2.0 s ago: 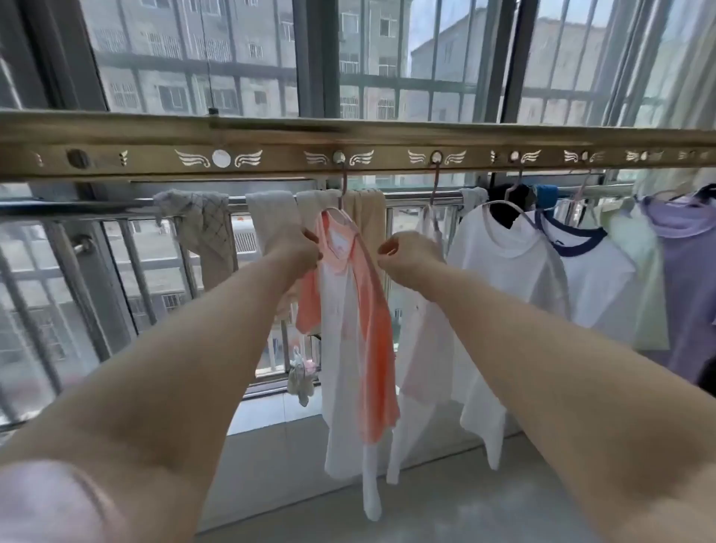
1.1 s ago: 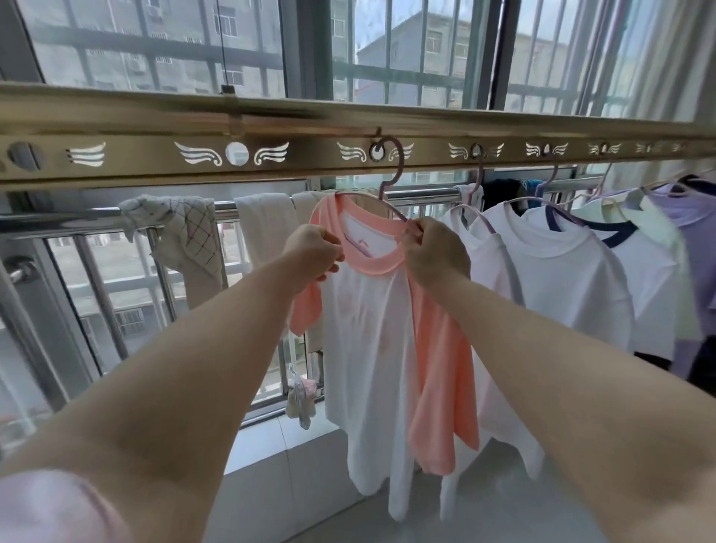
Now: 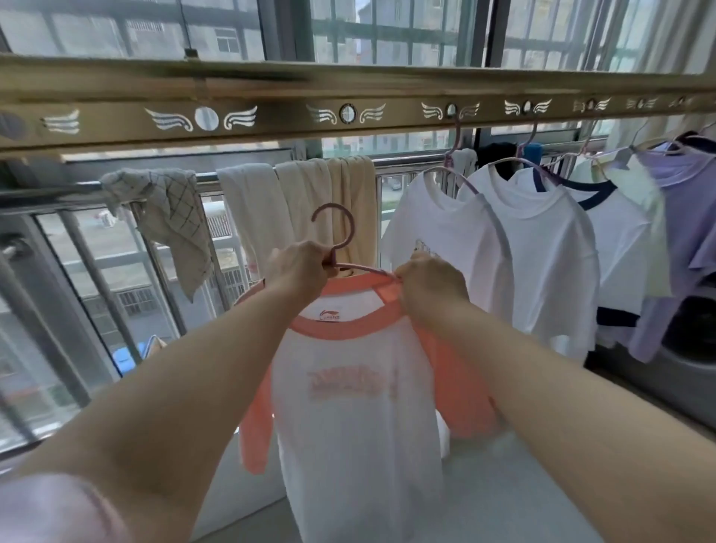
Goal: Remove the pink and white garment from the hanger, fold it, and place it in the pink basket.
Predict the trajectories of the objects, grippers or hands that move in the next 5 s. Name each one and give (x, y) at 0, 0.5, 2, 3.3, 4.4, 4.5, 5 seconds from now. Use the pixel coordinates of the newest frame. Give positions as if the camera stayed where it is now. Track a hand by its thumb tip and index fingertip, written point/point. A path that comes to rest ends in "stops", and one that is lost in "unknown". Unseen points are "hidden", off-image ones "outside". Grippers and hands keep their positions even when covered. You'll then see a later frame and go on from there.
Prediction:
pink and white T-shirt: (358, 409) (330, 386) (409, 371) (389, 387) (574, 407) (595, 409) (711, 466)
mauve plastic hanger: (341, 274) (283, 288) (246, 209) (240, 229) hidden hidden hidden
left hand: (336, 262)/(335, 262) (279, 280)/(277, 276) (246, 178)/(246, 178) (239, 273)/(265, 274) (499, 266)/(500, 275) (519, 265)/(518, 274) outside/(662, 347)
right hand: (410, 280)/(403, 281) (427, 297)/(407, 301) (377, 284)/(373, 287) (377, 278)/(379, 280) (710, 304)/outside outside outside

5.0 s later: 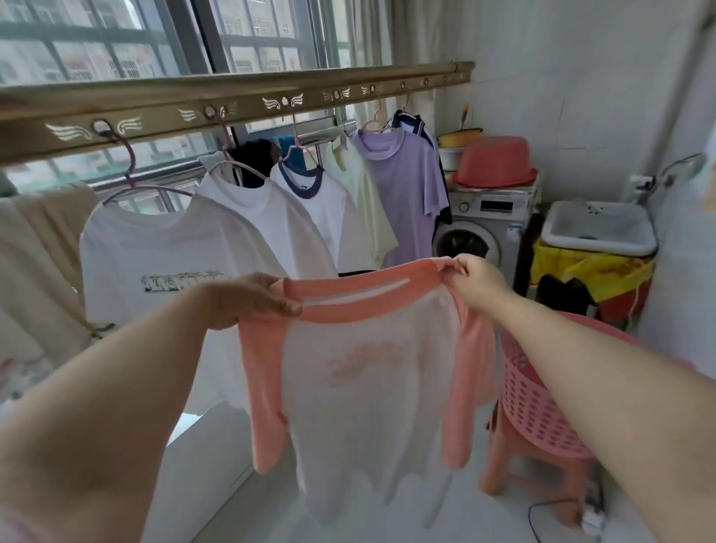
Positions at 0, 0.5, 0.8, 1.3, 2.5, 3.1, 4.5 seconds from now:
pink and white T-shirt: (367, 386) (395, 390) (387, 375) (423, 373) (361, 357) (354, 328) (366, 400)
left hand: (302, 322)/(306, 313) (297, 277)/(300, 290) (343, 261)/(328, 287) (418, 259)/(421, 260) (352, 264)/(344, 252) (342, 233)/(330, 217) (396, 308)/(395, 286)
right hand: (438, 267)/(448, 281) (460, 280)/(477, 301) (435, 255)/(445, 277) (404, 227)/(387, 253) (423, 336)/(411, 328) (449, 376)/(450, 377) (398, 282)/(416, 273)

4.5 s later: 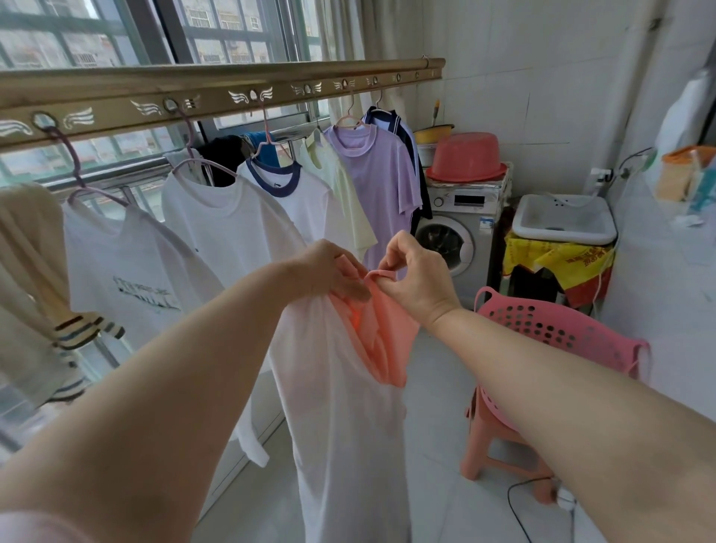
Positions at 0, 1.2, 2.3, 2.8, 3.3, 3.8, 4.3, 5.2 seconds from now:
pink and white T-shirt: (345, 392) (357, 384) (347, 384) (371, 397) (341, 380) (418, 348) (452, 271) (462, 278)
left hand: (371, 299)/(370, 278) (356, 272)/(358, 267) (352, 272)/(358, 270) (337, 282)/(336, 267) (367, 268)/(373, 261) (413, 243)/(400, 239) (400, 233)/(397, 241) (407, 162)/(413, 170)
right hand: (373, 274)/(390, 264) (359, 273)/(360, 266) (396, 288)/(409, 250) (400, 308)/(397, 306) (403, 312)/(387, 307) (409, 212)/(403, 215) (481, 162)/(485, 184) (541, 189)/(541, 210)

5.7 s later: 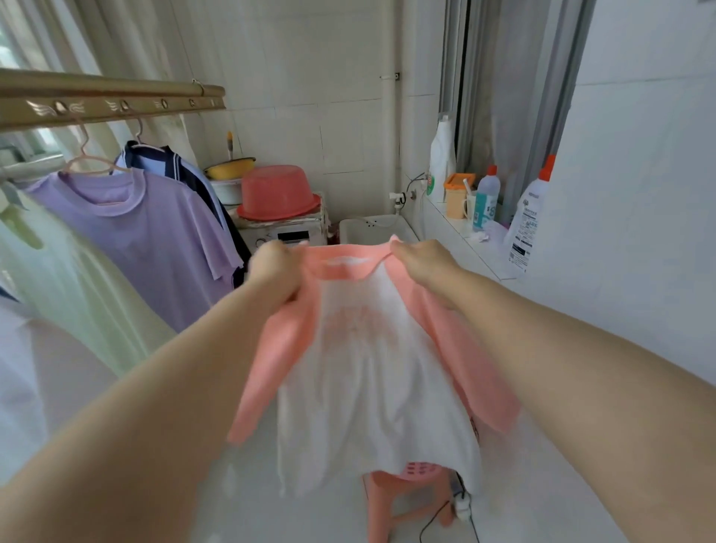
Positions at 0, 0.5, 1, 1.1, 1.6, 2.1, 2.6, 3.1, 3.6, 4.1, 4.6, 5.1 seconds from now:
pink and white T-shirt: (367, 364) (376, 356) (353, 378) (337, 381) (301, 375) (279, 394) (317, 352) (408, 239) (424, 330) (438, 524) (395, 461) (420, 406)
left hand: (303, 242)/(297, 270) (369, 233)/(371, 224) (362, 279)/(358, 264) (354, 281)/(348, 267) (320, 263)/(309, 252) (281, 249)/(266, 234) (271, 244)/(259, 235) (337, 153)/(342, 151) (403, 302)/(410, 304) outside (385, 471)/(392, 463) (396, 374)/(384, 373)
right hand: (392, 239)/(399, 267) (366, 270)/(356, 262) (399, 324)/(378, 300) (407, 335)/(390, 321) (362, 359)/(352, 358) (331, 357)/(344, 347) (420, 270)/(418, 254) (487, 183)/(481, 168) (507, 324)/(516, 322) (525, 495)/(515, 489) (463, 526)/(426, 467) (446, 379)/(444, 385)

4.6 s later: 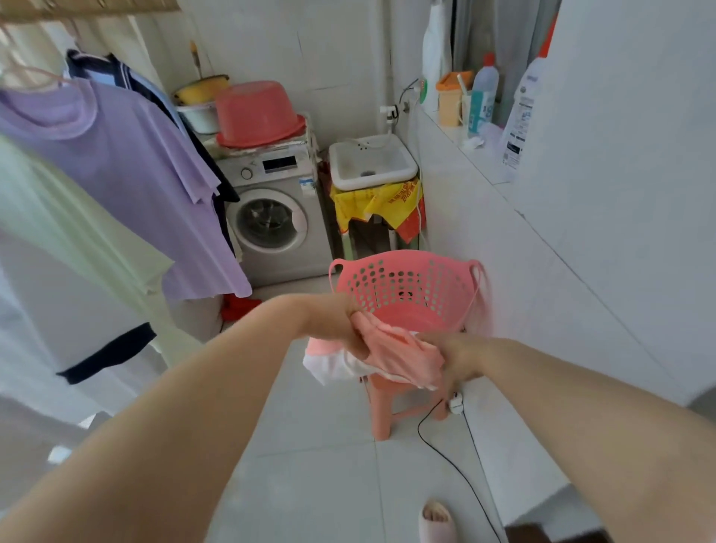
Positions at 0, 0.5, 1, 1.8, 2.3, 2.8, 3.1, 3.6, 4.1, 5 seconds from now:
pink and white T-shirt: (378, 353) (405, 331) (378, 289) (347, 237) (333, 207) (310, 200) (290, 196) (285, 207) (312, 201) (324, 205)
left hand: (365, 358)/(372, 351) (382, 282)/(371, 282) (368, 237)/(363, 224) (341, 141)/(328, 140) (319, 91)/(297, 87) (282, 85)/(279, 78) (243, 92)/(247, 81) (201, 134)/(195, 128) (291, 139)/(290, 123) (199, 152)/(260, 172)
right hand: (442, 402)/(410, 359) (432, 284)/(430, 290) (396, 249)/(414, 210) (349, 159)/(337, 120) (322, 131)/(313, 122) (327, 181)/(313, 155) (337, 180)/(339, 185) (353, 193)/(355, 194) (329, 145)/(319, 158) (343, 176)/(336, 176)

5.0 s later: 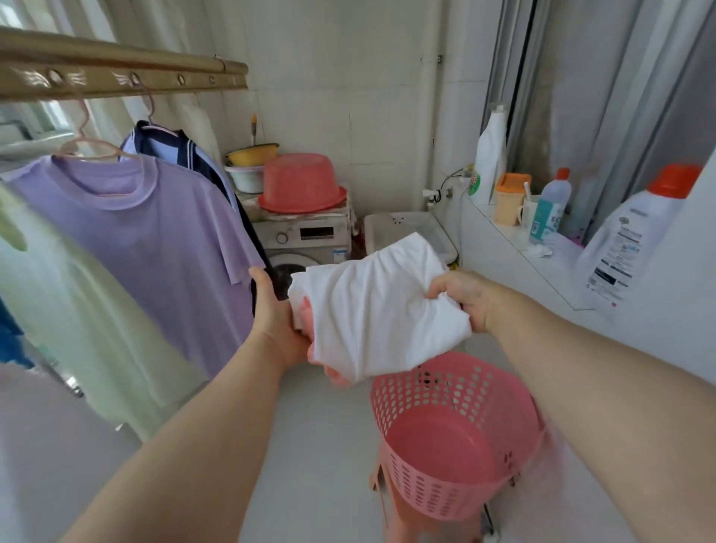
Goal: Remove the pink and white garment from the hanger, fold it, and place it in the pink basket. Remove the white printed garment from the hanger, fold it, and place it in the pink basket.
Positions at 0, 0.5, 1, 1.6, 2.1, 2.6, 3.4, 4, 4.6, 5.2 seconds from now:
pink and white T-shirt: (380, 308) (370, 321) (407, 346) (446, 434) (439, 456) (439, 456) hidden hidden hidden hidden
left hand: (269, 261)/(330, 283) (303, 273)/(302, 283) (367, 309)/(357, 298) (418, 384)/(411, 368) (412, 373)/(415, 373) (379, 365)/(381, 362) (252, 441)/(255, 444) outside unknown
right hand: (428, 302)/(415, 296) (414, 269)/(412, 269) (435, 336)/(444, 314) (487, 403)/(488, 399) (475, 382)/(469, 385) (427, 379)/(420, 380) (284, 404)/(283, 417) outside unknown

